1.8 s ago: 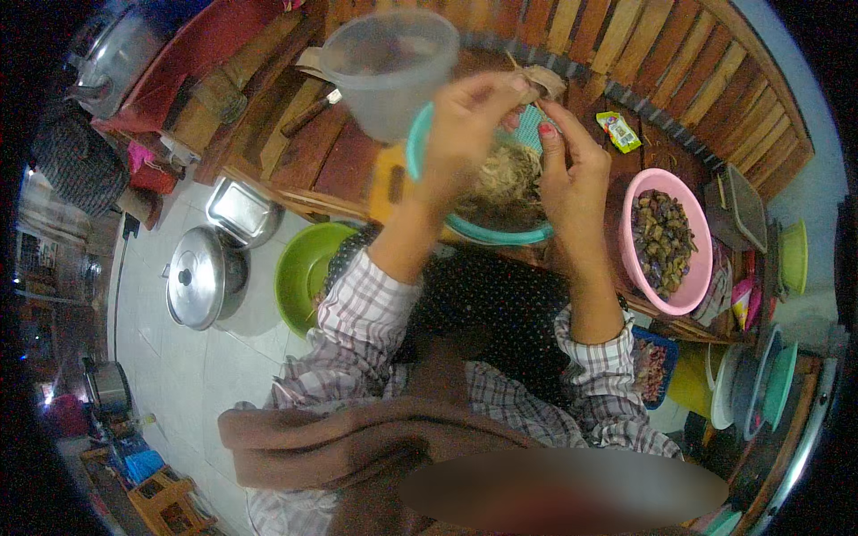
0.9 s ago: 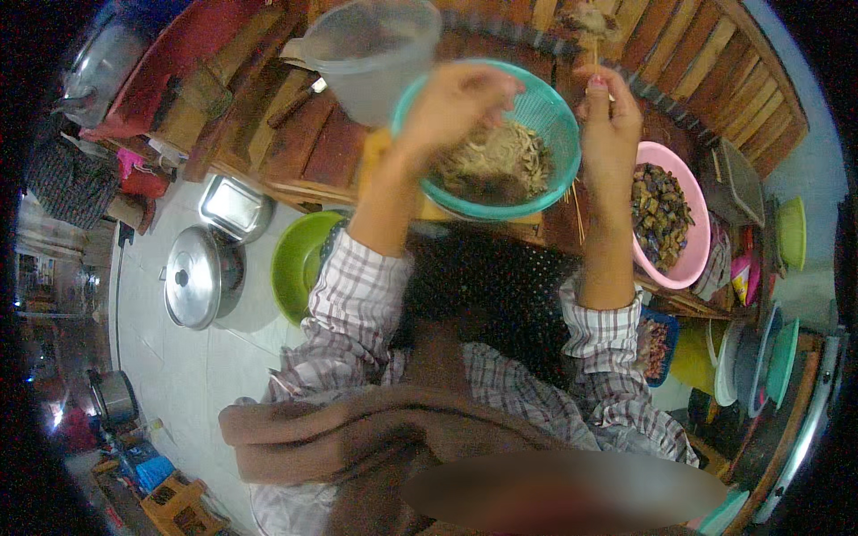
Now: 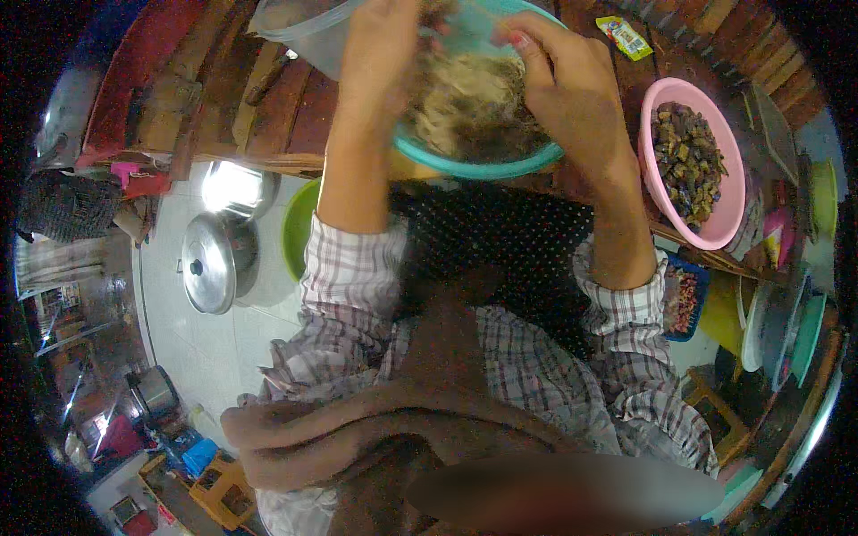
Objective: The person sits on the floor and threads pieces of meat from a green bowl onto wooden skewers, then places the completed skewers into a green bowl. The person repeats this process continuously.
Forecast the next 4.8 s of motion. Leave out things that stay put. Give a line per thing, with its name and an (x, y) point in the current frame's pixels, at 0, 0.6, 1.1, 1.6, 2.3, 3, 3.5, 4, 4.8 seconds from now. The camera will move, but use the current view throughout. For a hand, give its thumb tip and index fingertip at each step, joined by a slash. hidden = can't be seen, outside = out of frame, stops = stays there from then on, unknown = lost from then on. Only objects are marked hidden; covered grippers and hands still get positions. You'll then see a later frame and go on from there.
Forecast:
wooden skewer with meat: (449, 8) (503, 5) (538, 6) outside outside (528, 2) (511, 2) outside outside
brown piece of liver: hidden (505, 130) (502, 74) (514, 12) (495, 23) (483, 30) (483, 30) (478, 65) (508, 4)
left hand: outside (499, 150)/(516, 109) (499, 82)/(488, 56) (503, 40)/outside (515, 54)/(491, 9) (509, 52)/(508, 28) (504, 46)/(509, 25) (491, 34)/(492, 42) outside
right hand: (518, 37)/(508, 36) (586, 12)/(572, 13) (533, 36)/(528, 38) (549, 28)/(522, 12) (546, 20)/(527, 11) (510, 57)/(517, 20) (508, 51)/(510, 31) (591, 0)/outside (539, 19)/(533, 23)

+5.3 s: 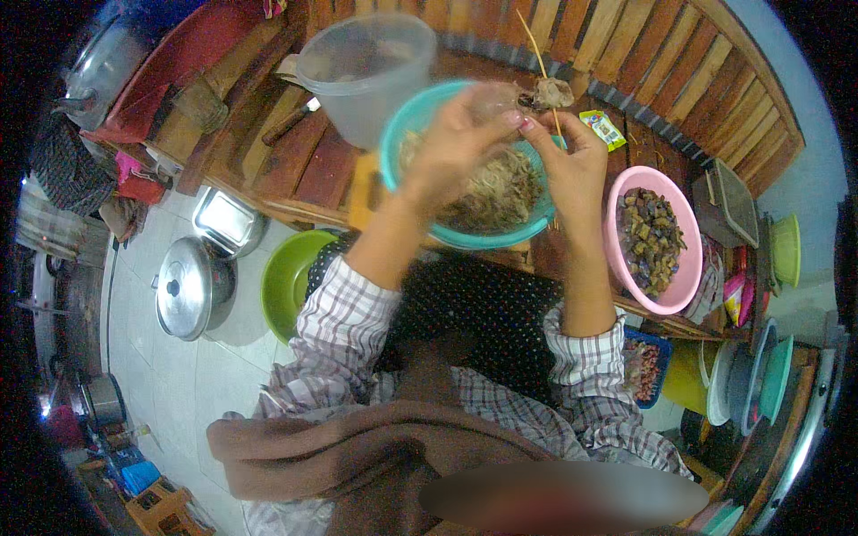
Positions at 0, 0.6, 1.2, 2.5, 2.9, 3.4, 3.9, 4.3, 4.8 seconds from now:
wooden skewer with meat: (550, 92) (539, 117) (534, 131) (505, 124) (503, 121) (497, 124) (516, 105) (537, 94) (511, 94)
brown piece of liver: (493, 103) (443, 74) (426, 63) (446, 78) (451, 82) (450, 87) (482, 66) (513, 49) (477, 55)
left hand: (515, 113)/(512, 93) (436, 72)/(440, 55) (422, 64)/(418, 42) (426, 60)/(450, 59) (420, 59)/(452, 61) (426, 63)/(457, 64) (433, 65)/(463, 75) (474, 106)/(489, 98) (493, 97)/(503, 95)
right hand: (523, 124)/(532, 127) (560, 152)/(554, 131) (558, 164)/(550, 144) (534, 157)/(527, 136) (526, 151)/(520, 130) (523, 155)/(515, 133) (528, 142)/(519, 128) (541, 132)/(538, 116) (527, 139)/(517, 133)

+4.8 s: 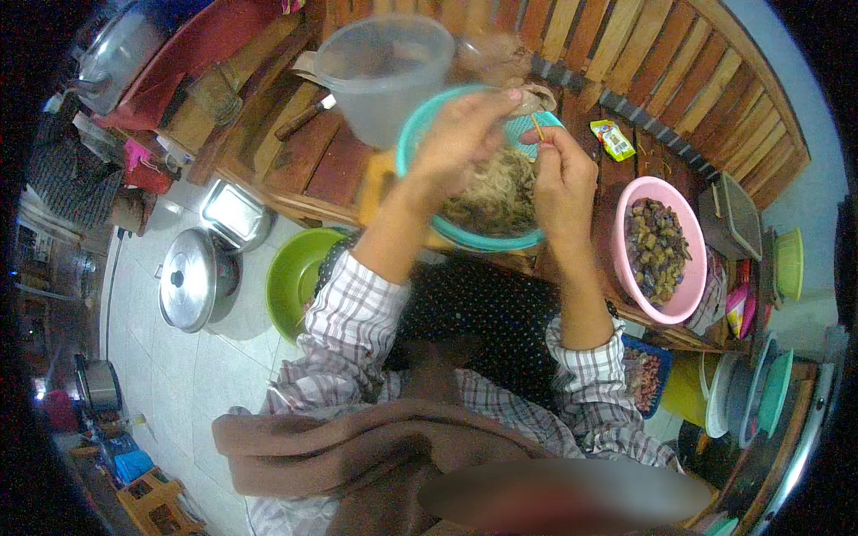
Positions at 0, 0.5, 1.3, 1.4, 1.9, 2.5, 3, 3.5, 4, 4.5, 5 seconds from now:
wooden skewer with meat: (527, 98) (532, 104) (514, 117) (526, 110) (545, 130) (543, 134) (556, 125) (563, 120) (569, 116) (556, 115) (543, 114)
brown piece of liver: (496, 58) (492, 55) (485, 86) (492, 80) (509, 106) (507, 112) (517, 103) hidden hidden hidden (511, 90)
left hand: (510, 99)/(520, 98) (509, 91)/(517, 108) (459, 71)/(474, 71) (450, 73)/(466, 69) (449, 71)/(465, 52) (460, 74)/(490, 65) (449, 66)/(479, 70) (462, 297)/(469, 287) (472, 293)/(470, 290) (439, 183)/(440, 162) (433, 59)/(445, 52)
right hand: (542, 142)/(531, 136) (544, 138)/(536, 127) (538, 146)/(534, 135) (549, 142)/(544, 132) (576, 154)/(569, 148) (574, 160)/(565, 152) (583, 137)/(577, 132) (611, 118)/(589, 121) (591, 124)/(572, 125) (598, 120)/(579, 124) (570, 141)/(561, 135)

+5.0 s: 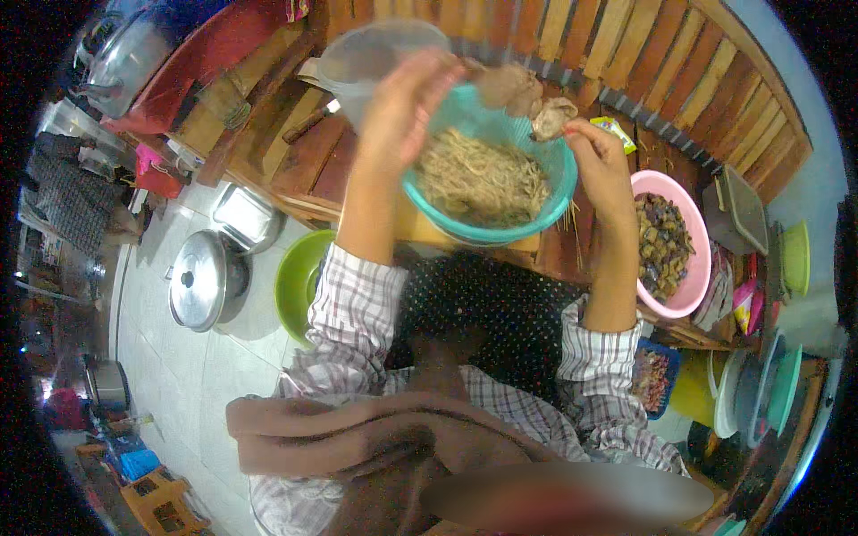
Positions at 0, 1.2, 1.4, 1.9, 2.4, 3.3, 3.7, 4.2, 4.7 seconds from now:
wooden skewer with meat: (539, 111) (524, 116) (526, 117) (533, 114) (570, 113) (546, 87) (525, 92) (532, 91) (518, 91)
brown piece of liver: (507, 88) (490, 92) (491, 93) (500, 93) (541, 95) (534, 123) (521, 129) (526, 108) (526, 103)
left hand: (429, 61)/(440, 54) (438, 65)/(446, 59) (443, 68)/(451, 63) (439, 65)/(460, 63) (462, 65)/(476, 74) (556, 69)/(538, 61) (534, 75)/(534, 63) (512, 32)/(515, 37) (485, 31)/(484, 37)
right hand: (566, 136)/(558, 131) (552, 141)/(551, 132) (552, 143)/(551, 134) (557, 140)/(554, 136) (602, 137)/(597, 138) (564, 47)/(553, 39) (550, 64)/(551, 61) (577, 28)/(569, 38) (602, 228)/(610, 224)

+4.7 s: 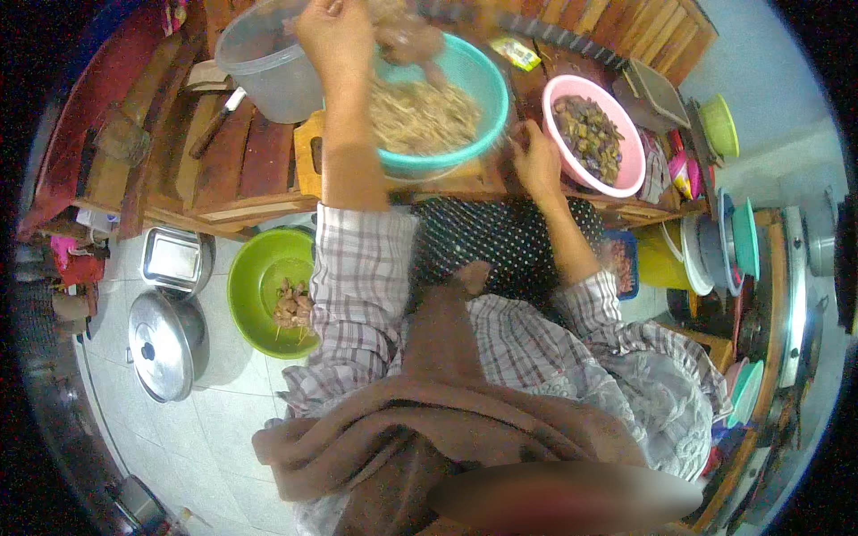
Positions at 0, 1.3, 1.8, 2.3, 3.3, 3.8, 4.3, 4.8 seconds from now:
wooden skewer with meat: (399, 32) outside outside (316, 142) (290, 296) (278, 315) (283, 302) (278, 303)
brown piece of liver: (410, 42) outside hidden hidden (296, 288) (285, 308) (291, 296) (283, 293)
left hand: outside outside outside (129, 120)/(136, 112) (276, 308)/(274, 300) (260, 309)/(265, 291) (261, 309)/(269, 300) (254, 325)/(257, 322)
right hand: (517, 142)/(523, 137) (424, 71)/(420, 57) (449, 57)/(435, 51) (441, 88)/(440, 80) (438, 88)/(437, 81) (442, 86)/(441, 80) (445, 87)/(444, 83) (449, 87)/(447, 82)

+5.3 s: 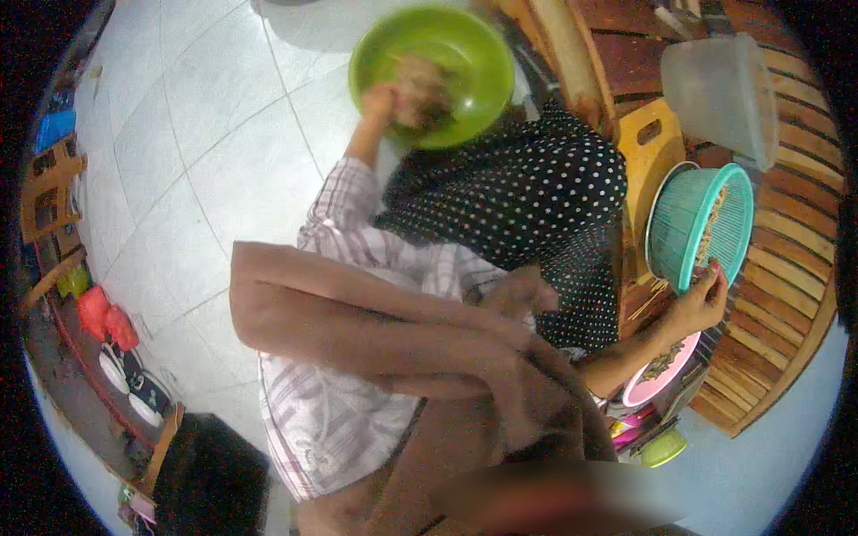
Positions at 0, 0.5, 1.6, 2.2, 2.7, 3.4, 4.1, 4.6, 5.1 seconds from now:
wooden skewer with meat: (421, 88) (442, 96) hidden hidden hidden hidden hidden hidden hidden
clump of pale intestines: (711, 224) (711, 224) (711, 224) (711, 224) (682, 235) (718, 264) (705, 252) (697, 248) (700, 246)
left hand: (391, 87)/(401, 95) (421, 34)/(419, 18) (776, 234)/(787, 220) (752, 185)/(762, 170) (659, 190)/(700, 193) (740, 229)/(751, 238) (701, 214)/(709, 201) (676, 225)/(682, 204) (652, 246)/(662, 224)
right hand: (714, 268)/(714, 262) (707, 270)/(705, 265) (674, 266)/(672, 274) (676, 274)/(672, 274) (701, 287)/(699, 288) (715, 306)/(713, 302) stops

